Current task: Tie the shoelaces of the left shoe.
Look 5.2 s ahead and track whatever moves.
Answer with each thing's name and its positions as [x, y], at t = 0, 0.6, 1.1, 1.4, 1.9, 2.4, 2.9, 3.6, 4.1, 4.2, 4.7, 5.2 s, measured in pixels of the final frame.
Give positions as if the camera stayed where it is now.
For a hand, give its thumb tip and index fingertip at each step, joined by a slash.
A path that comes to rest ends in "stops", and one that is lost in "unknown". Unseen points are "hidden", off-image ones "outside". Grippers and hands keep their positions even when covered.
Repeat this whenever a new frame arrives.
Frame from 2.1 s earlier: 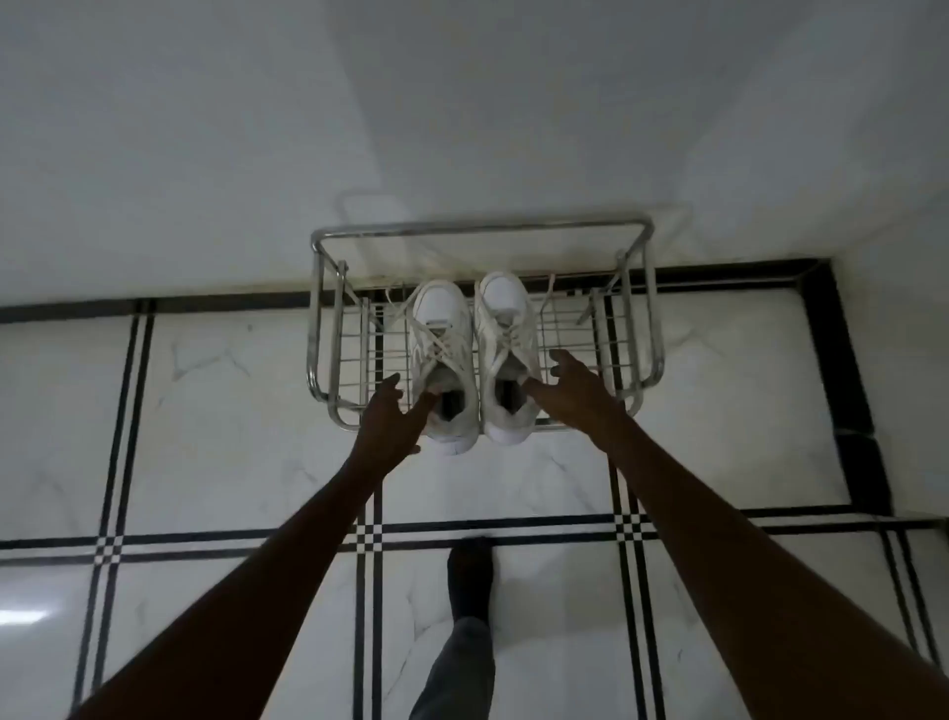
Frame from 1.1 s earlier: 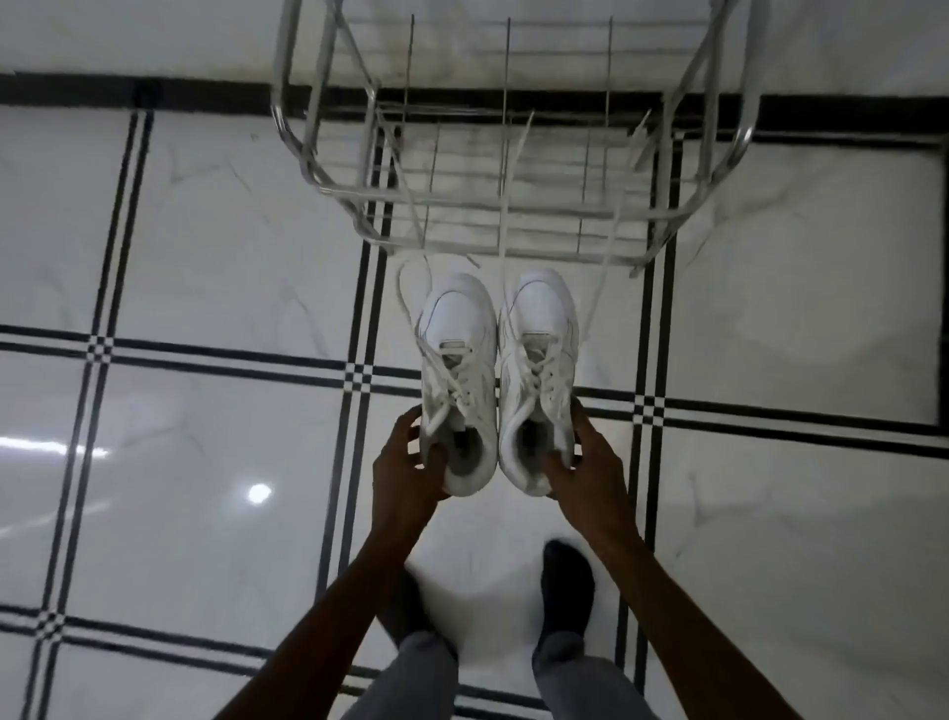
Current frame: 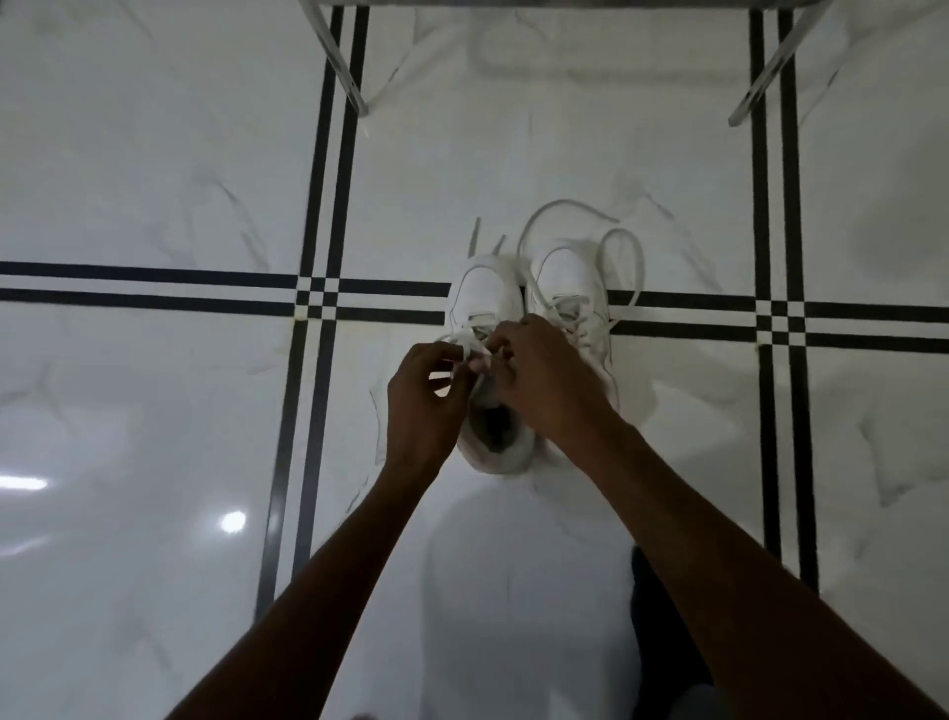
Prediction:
white sneaker: [488, 356] [464, 367] [452, 361] [452, 367] [444, 365] [446, 367] [448, 366] [457, 354] stops
left hand: [471, 360]/[464, 353] [428, 333]/[423, 341] [425, 323]/[434, 324] [384, 279]/[415, 273] [391, 250]/[413, 245] [426, 267]/[460, 290] [428, 288]/[423, 289] [337, 324]/[338, 322] [414, 322]/[426, 330] [402, 326]/[417, 336] [411, 322]/[436, 315] [383, 356]/[403, 352]
right hand: [486, 356]/[490, 344] [506, 326]/[507, 319] [468, 302]/[459, 305] [470, 278]/[454, 271] [429, 288]/[425, 284] [454, 314]/[469, 312] [445, 292]/[454, 276] [564, 269]/[586, 284] [501, 303]/[500, 307] [541, 298]/[539, 296] [510, 335]/[498, 339] [530, 331]/[515, 329]

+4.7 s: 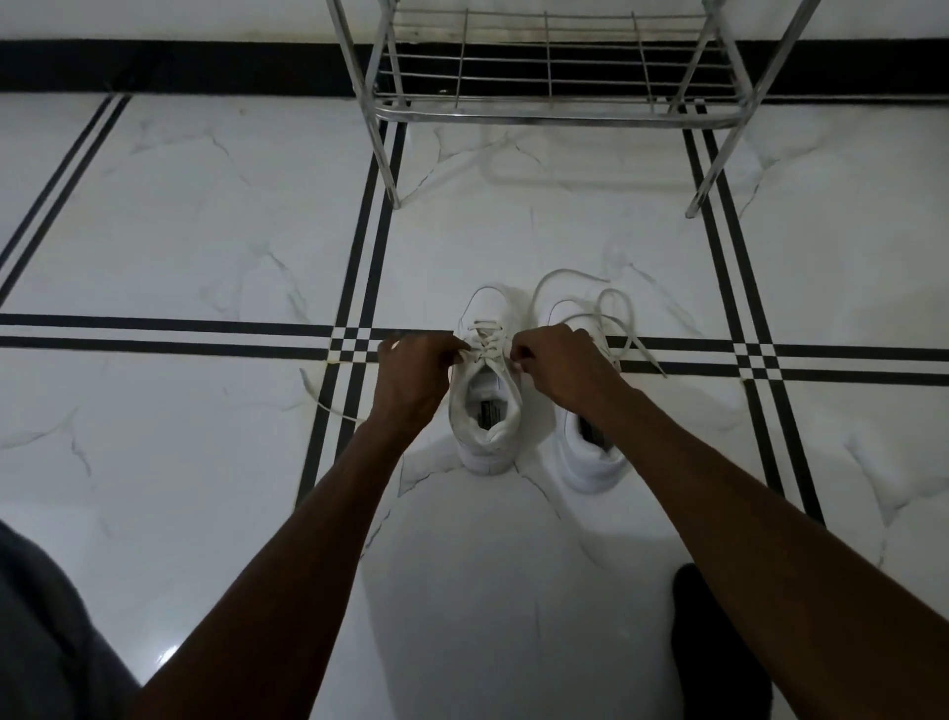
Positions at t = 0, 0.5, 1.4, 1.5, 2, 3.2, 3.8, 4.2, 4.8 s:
left hand: [444, 350]/[465, 346] [416, 385]/[433, 381] [427, 372]/[447, 375] [433, 372]/[450, 373] [446, 295]/[455, 318] [470, 335]/[452, 287] [467, 337]/[442, 298] [467, 320]/[456, 293] [450, 330]/[459, 328]
right hand: [531, 362]/[520, 366] [549, 359]/[535, 358] [534, 377]/[527, 383] [536, 371]/[531, 379] [515, 281]/[502, 305] [482, 311]/[481, 313] [477, 321]/[478, 330] [485, 332]/[488, 329] [528, 332]/[534, 333]

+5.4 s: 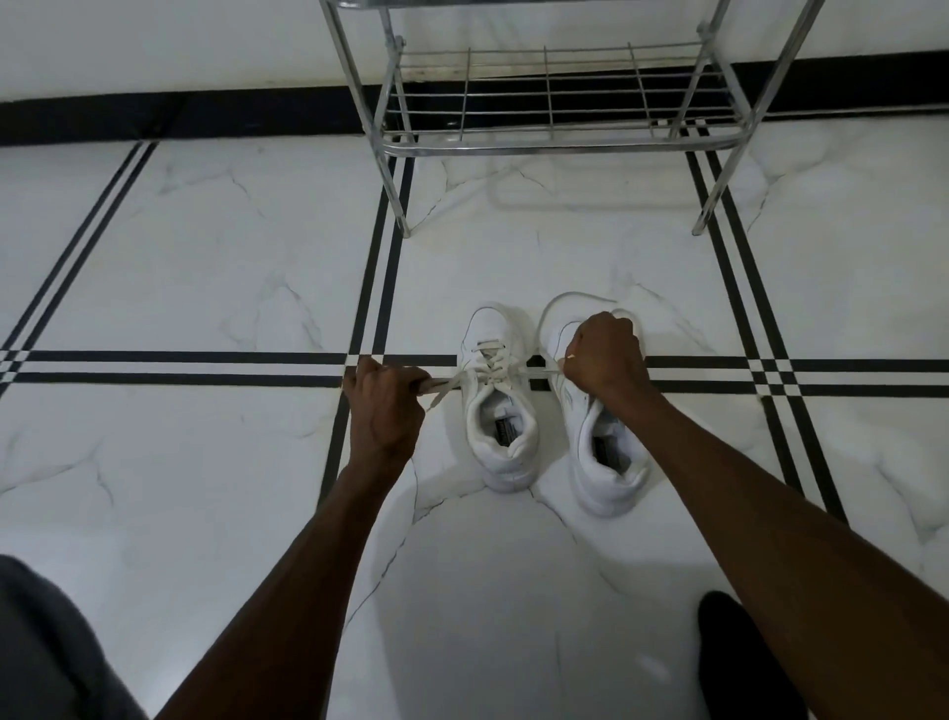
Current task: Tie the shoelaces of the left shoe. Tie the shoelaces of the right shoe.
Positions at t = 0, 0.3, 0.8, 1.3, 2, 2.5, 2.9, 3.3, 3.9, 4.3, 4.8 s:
white sneaker: [498, 395] [496, 394] [498, 395] [496, 396] [463, 395] [447, 398] stops
white sneaker: [601, 413] [601, 413] [601, 413] [601, 413] [576, 403] [579, 401] stops
left hand: [400, 392]/[425, 390] [420, 386]/[421, 384] [469, 382]/[475, 368] [460, 381]/[463, 387] [423, 401]/[443, 363] [582, 364]/[547, 405] [559, 369]/[561, 386] [559, 292]/[571, 311] [588, 351]/[577, 348] [584, 350]/[580, 340] [456, 290]/[454, 322]
right hand: [571, 361]/[578, 357] [569, 359]/[588, 368] [527, 380]/[510, 368] [526, 376]/[527, 369] [587, 420]/[590, 370] [572, 363]/[592, 382] [602, 361]/[583, 364] [556, 360]/[544, 368] [591, 340]/[594, 332] [582, 343]/[590, 328] [648, 319]/[642, 330]

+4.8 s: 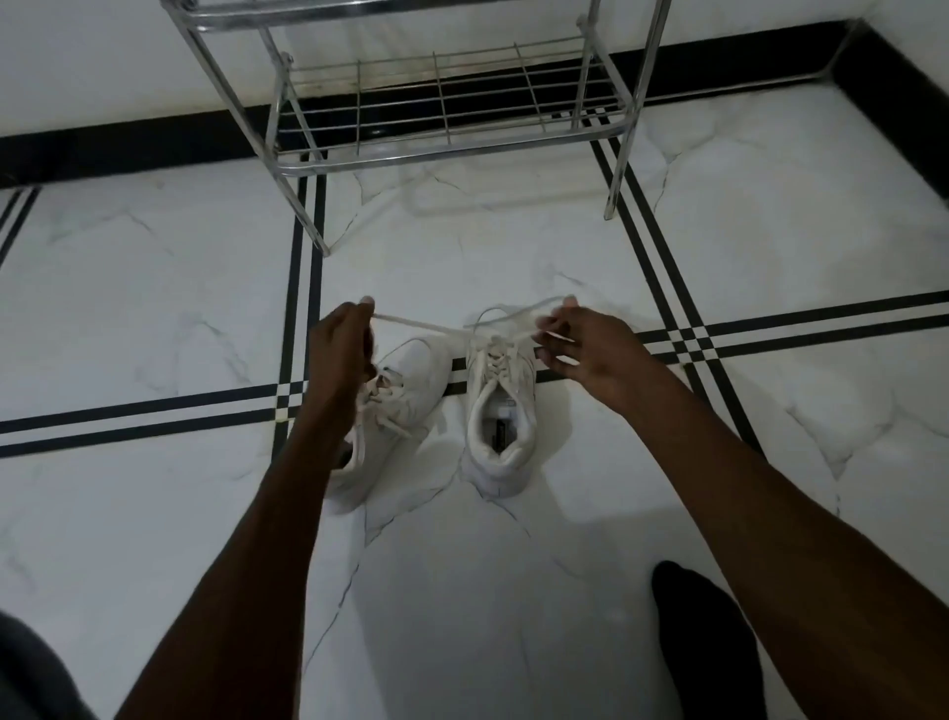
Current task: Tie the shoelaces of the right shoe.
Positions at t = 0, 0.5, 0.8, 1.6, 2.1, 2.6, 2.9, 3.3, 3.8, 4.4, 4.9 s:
left hand: [367, 307]/[369, 339] [451, 365]/[450, 334] [477, 372]/[481, 361] [448, 360]/[464, 383] [471, 333]/[491, 329] [485, 343]/[472, 321] [485, 347]/[463, 313] [479, 347]/[479, 315] [435, 383]/[449, 376] [468, 379]/[475, 364] [452, 399]/[469, 400]
right hand: [561, 308]/[556, 319] [545, 369]/[553, 348] [531, 371]/[532, 375] [550, 334]/[538, 360] [522, 346]/[505, 314] [495, 344]/[489, 338] [500, 330]/[495, 332] [503, 341]/[508, 337] [575, 380]/[578, 377] [536, 375]/[523, 347] [569, 387]/[555, 380]

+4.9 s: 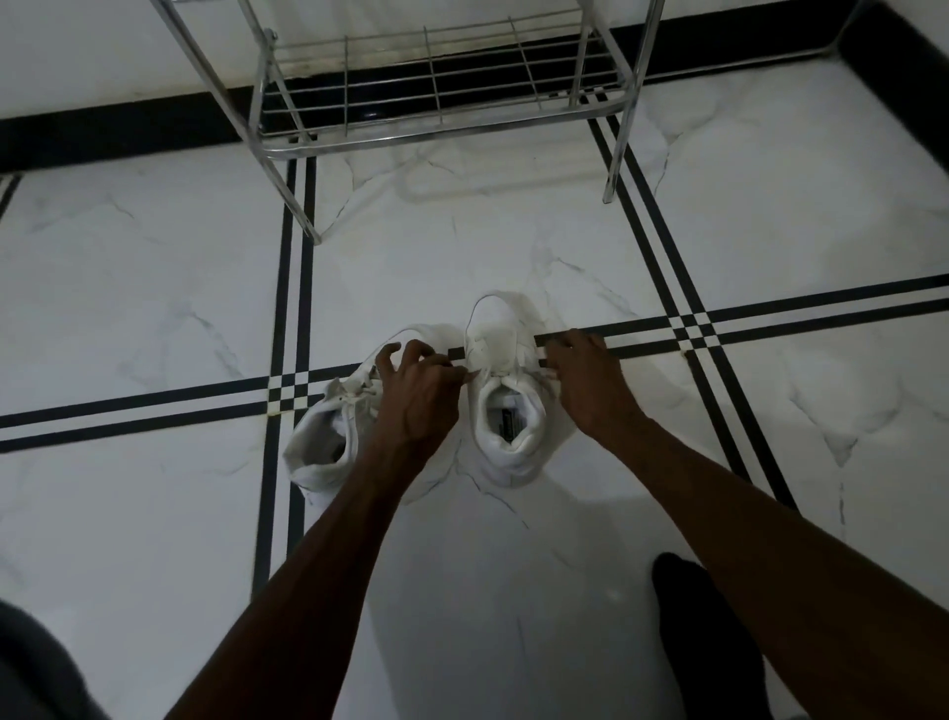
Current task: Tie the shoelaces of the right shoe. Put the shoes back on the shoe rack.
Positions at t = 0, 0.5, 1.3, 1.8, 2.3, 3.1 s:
white sneaker: [347, 416] [360, 408] [412, 377] outside hidden outside
white sneaker: [507, 386] [500, 387] [490, 376] [527, 61] outside outside
left hand: [448, 390]/[464, 390] [342, 368]/[316, 364] [433, 419]/[407, 390] [338, 163]/[334, 118] outside outside
right hand: [567, 377]/[553, 369] [528, 374]/[543, 366] [496, 408]/[510, 367] [569, 102]/[563, 64] outside outside

